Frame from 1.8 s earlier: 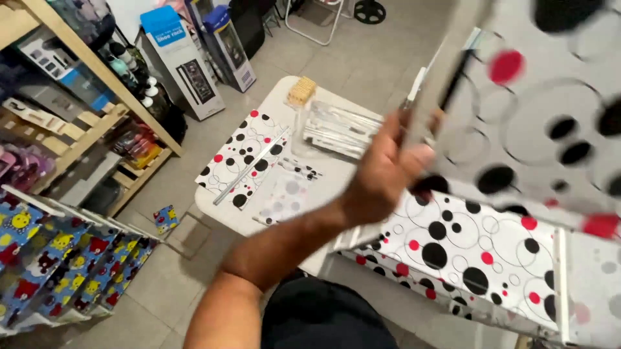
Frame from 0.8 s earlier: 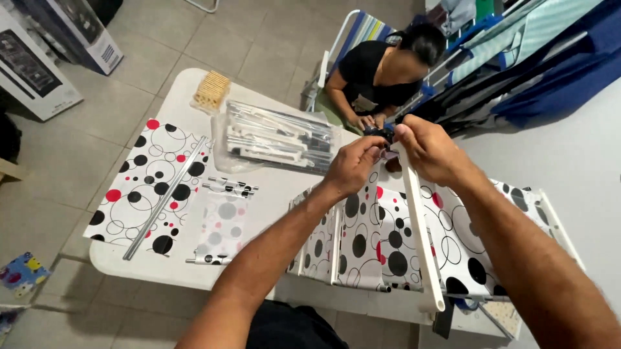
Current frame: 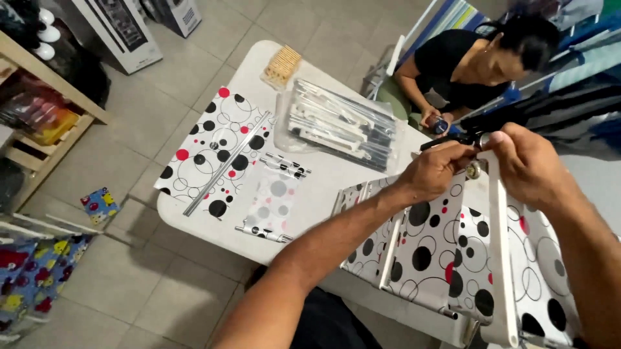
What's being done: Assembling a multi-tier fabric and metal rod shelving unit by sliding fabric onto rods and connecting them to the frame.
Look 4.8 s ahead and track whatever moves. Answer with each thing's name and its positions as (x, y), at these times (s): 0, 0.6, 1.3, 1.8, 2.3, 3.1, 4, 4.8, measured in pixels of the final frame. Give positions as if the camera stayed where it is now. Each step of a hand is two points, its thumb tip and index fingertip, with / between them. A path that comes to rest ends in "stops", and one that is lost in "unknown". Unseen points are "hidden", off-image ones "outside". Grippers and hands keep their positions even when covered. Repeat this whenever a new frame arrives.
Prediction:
polka-dot fabric shelving unit with white frame: (461, 254) (453, 255) (506, 253) (501, 253) (503, 249) (501, 248) (505, 251) (523, 261)
left hand: (460, 158)/(480, 158) (466, 160)/(481, 152) (442, 297)/(441, 283) (456, 326)/(438, 309) (463, 327)/(447, 313) (490, 341)/(444, 317) (469, 337)/(438, 313) (463, 317)/(449, 308)
right hand: (494, 134)/(496, 155) (483, 135)/(483, 155) outside/(458, 348) (495, 317)/(482, 284) (494, 319)/(485, 286) (500, 316)/(481, 296) (496, 315)/(481, 305) (464, 308)/(449, 278)

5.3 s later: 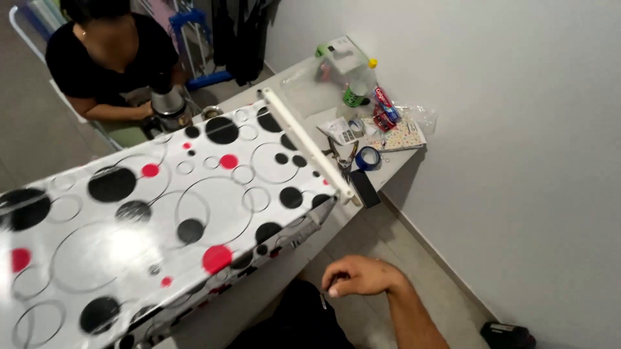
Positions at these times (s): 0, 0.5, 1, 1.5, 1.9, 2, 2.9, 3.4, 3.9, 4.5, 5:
polka-dot fabric shelving unit with white frame: (200, 214) (243, 172) (270, 165) (253, 176) (279, 153) (287, 140) (286, 149) (281, 164) (286, 159) (274, 173) (299, 163)
right hand: (330, 292)/(323, 288) (316, 144)/(309, 141) (269, 106)/(249, 110) (253, 110)/(250, 105) (253, 111)/(250, 109) (255, 110)/(252, 109) (259, 127)/(240, 122) (245, 134)/(234, 137) (249, 129)/(237, 132) (254, 129)/(243, 128) (371, 193)/(359, 188)

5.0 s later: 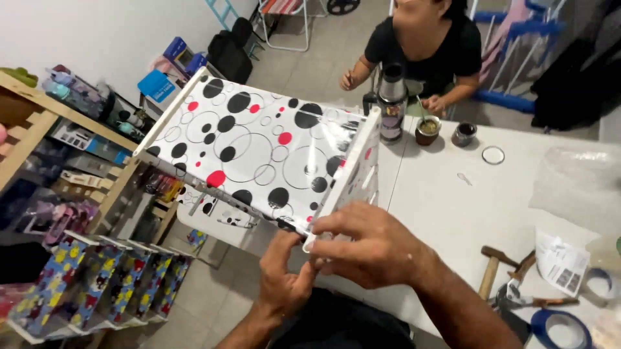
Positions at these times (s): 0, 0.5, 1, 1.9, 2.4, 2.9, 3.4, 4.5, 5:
polka-dot fabric shelving unit with white frame: (267, 160) (195, 193) (189, 244) (205, 231) (215, 223) (235, 201) (265, 195) (360, 251) (347, 234)
left hand: (315, 258)/(306, 238) (322, 254)/(315, 254) (317, 253)/(312, 253) (320, 251)/(317, 252) (321, 254)/(318, 249) (324, 246)/(319, 242) (343, 219)/(321, 206) (195, 281)/(202, 272) (222, 234)/(228, 239)
right hand: (322, 263)/(319, 246) (298, 264)/(294, 236) (296, 259)/(298, 244) (301, 255)/(304, 243) (311, 250)/(311, 238) (335, 277)/(340, 242) outside (564, 303)/(543, 266) (516, 277)/(503, 252)

